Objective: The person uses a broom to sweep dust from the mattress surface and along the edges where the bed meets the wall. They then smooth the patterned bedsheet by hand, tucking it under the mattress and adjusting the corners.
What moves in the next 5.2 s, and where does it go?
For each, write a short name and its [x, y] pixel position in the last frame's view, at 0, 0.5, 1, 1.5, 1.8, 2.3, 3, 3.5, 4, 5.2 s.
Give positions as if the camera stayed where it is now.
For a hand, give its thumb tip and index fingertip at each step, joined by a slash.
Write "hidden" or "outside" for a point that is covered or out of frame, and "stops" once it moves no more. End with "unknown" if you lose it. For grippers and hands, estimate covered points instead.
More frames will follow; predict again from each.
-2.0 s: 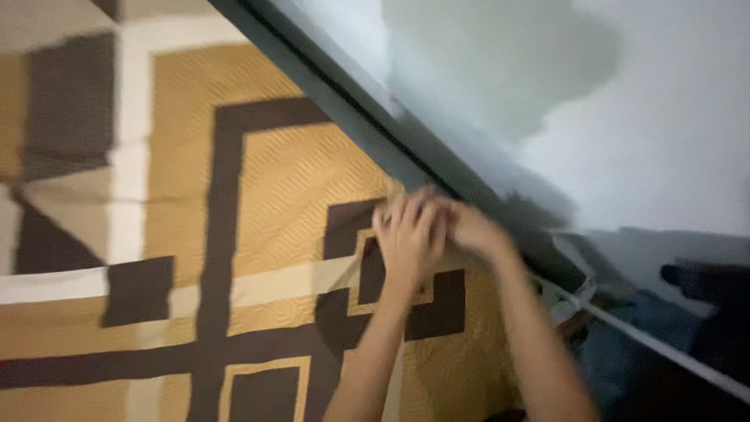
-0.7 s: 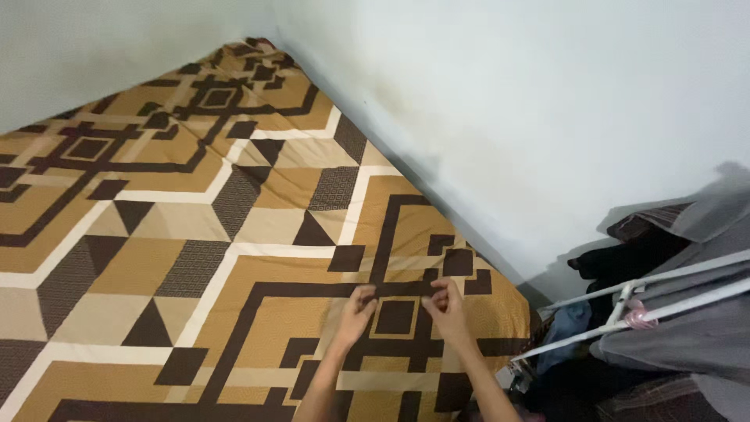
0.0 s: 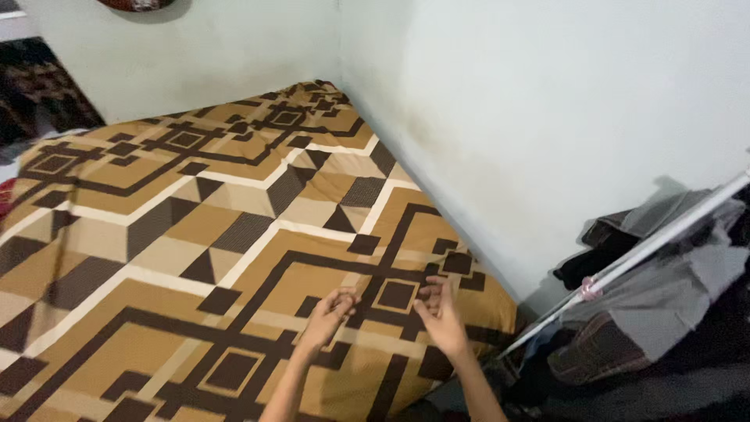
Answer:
left hand: [350, 299]/[357, 294] [314, 378]/[326, 371] [316, 406]/[327, 396] outside outside outside outside outside outside outside
right hand: [416, 300]/[428, 279] [408, 394]/[424, 374] [411, 408]/[427, 390] [251, 420]/[267, 396] outside outside outside/[50, 411] outside outside outside

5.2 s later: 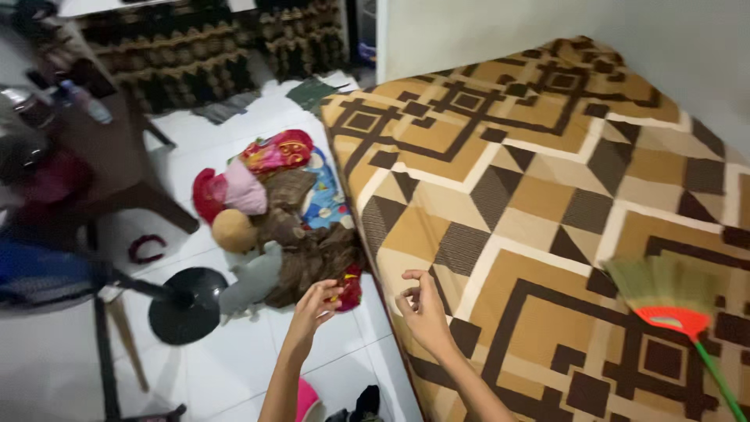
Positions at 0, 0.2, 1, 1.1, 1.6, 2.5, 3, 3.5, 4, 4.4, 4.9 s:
broom with green handle and orange head: [694, 342] [694, 342] [694, 342] [694, 342] [694, 342] outside outside outside outside outside outside
left hand: [320, 288]/[336, 286] [362, 279]/[376, 280] [414, 420]/[422, 406] outside outside outside outside [652, 345]/[650, 335] [695, 281]/[701, 278] [730, 270]/[738, 269] outside
right hand: [400, 298]/[407, 278] [427, 303]/[435, 284] [467, 412]/[471, 401] outside/[471, 413] outside outside outside [744, 370]/[744, 387] outside outside outside

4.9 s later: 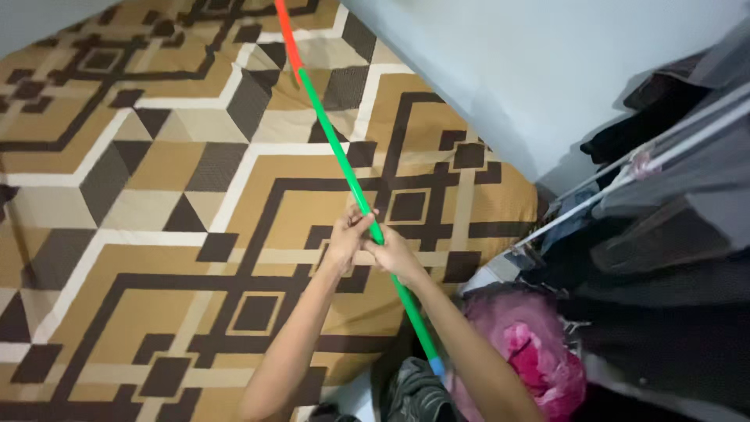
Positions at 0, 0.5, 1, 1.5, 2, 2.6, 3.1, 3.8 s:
broom with green handle and orange head: [333, 141] [338, 69] [372, 53] [410, 67] [479, 150] [499, 200] [391, 111] [421, 167]
left hand: [370, 215]/[373, 208] [367, 167]/[365, 162] [385, 177]/[376, 164] [386, 165]/[384, 156] [396, 163]/[395, 157] [379, 188]/[381, 185] [377, 186]/[375, 189] [366, 169]/[365, 172]
right hand: [361, 243]/[365, 241] [400, 231]/[407, 225] [430, 200]/[436, 206] [474, 181]/[481, 182] [563, 232]/[566, 221] [513, 239]/[521, 240] [428, 170]/[430, 173] [440, 205]/[446, 210]

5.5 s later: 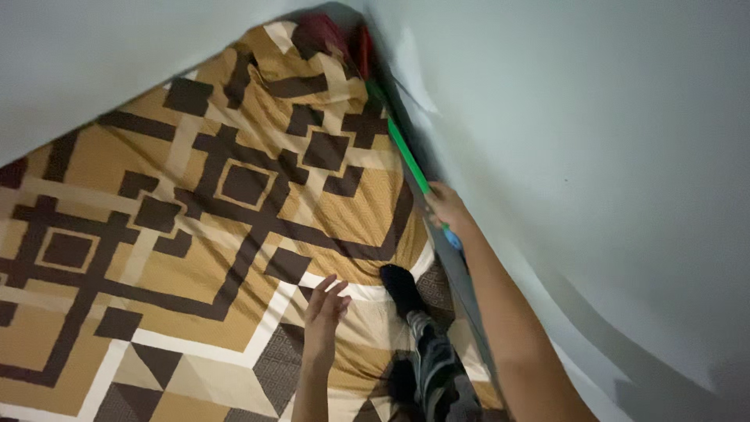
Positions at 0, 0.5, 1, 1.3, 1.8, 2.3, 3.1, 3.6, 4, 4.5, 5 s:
broom with green handle and orange head: [394, 131] [430, 219] [449, 198] [520, 299] [578, 375] [492, 223] [498, 260] [547, 294] [551, 311] [592, 370] [556, 333]
left hand: [333, 291]/[335, 276] [336, 291]/[340, 278] [351, 279]/[353, 264] [372, 287]/[378, 273] [411, 315]/[418, 303] [426, 326]/[427, 313] [423, 318]/[428, 306] [429, 306]/[432, 294] [435, 306]/[436, 292] [449, 312]/[451, 302] [487, 347]/[487, 340]
right hand: [428, 196]/[427, 187] [471, 285]/[472, 277] [543, 329]/[543, 308] [575, 392]/[583, 384] [572, 411]/[578, 412] [537, 348]/[539, 329] [519, 330]/[520, 321] [599, 421]/[597, 403] [557, 365]/[558, 360] outside [569, 381]/[570, 380]

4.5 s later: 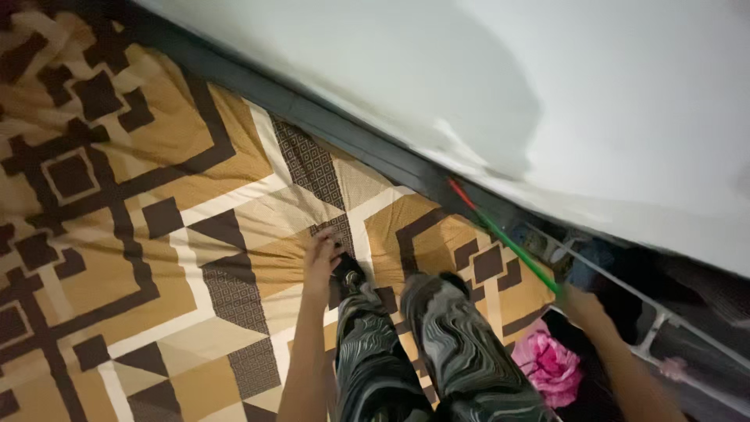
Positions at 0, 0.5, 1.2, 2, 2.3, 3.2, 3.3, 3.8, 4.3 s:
broom with green handle and orange head: [495, 231] [462, 217] [407, 198] [363, 127] [436, 203] [371, 167] [364, 162] outside outside
left hand: [331, 240]/[334, 231] [388, 254]/[391, 250] [322, 265]/[320, 258] [318, 253]/[319, 244] [332, 259]/[335, 251] [326, 342]/[323, 323] [328, 360]/[322, 339] outside outside
right hand: [547, 294]/[557, 284] [485, 250]/[488, 249] [451, 248]/[448, 239] [474, 179]/[480, 179] [518, 224]/[523, 211] [477, 248]/[488, 238] [477, 254]/[485, 244] outside outside

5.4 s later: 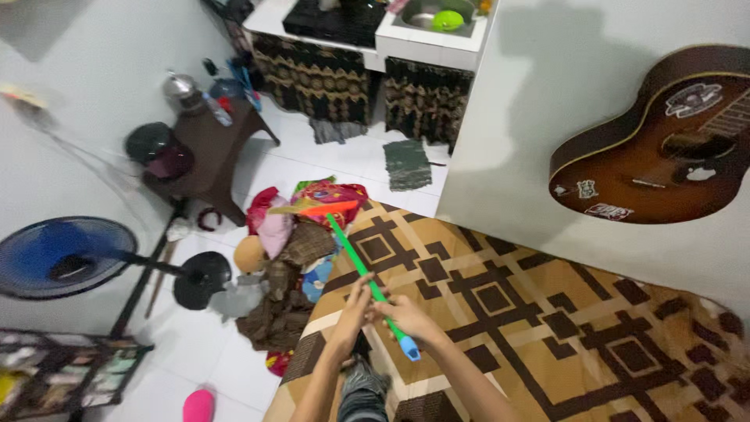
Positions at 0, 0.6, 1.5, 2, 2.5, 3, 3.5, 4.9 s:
broom with green handle and orange head: [349, 249] [383, 178] [413, 170] [423, 193] [424, 196] [426, 194] stops
left hand: [368, 290]/[372, 278] [388, 170]/[396, 168] [358, 155]/[352, 151] [381, 155]/[379, 153] [382, 155]/[381, 155] [380, 157]/[379, 157] [342, 149]/[344, 148] [259, 169]/[266, 168]
right hand: [379, 304]/[381, 314] [373, 175]/[380, 160] [421, 143]/[423, 143] [454, 180]/[451, 177] [460, 183]/[467, 183] [439, 177]/[448, 169] [389, 140]/[403, 124] [283, 165]/[299, 149]

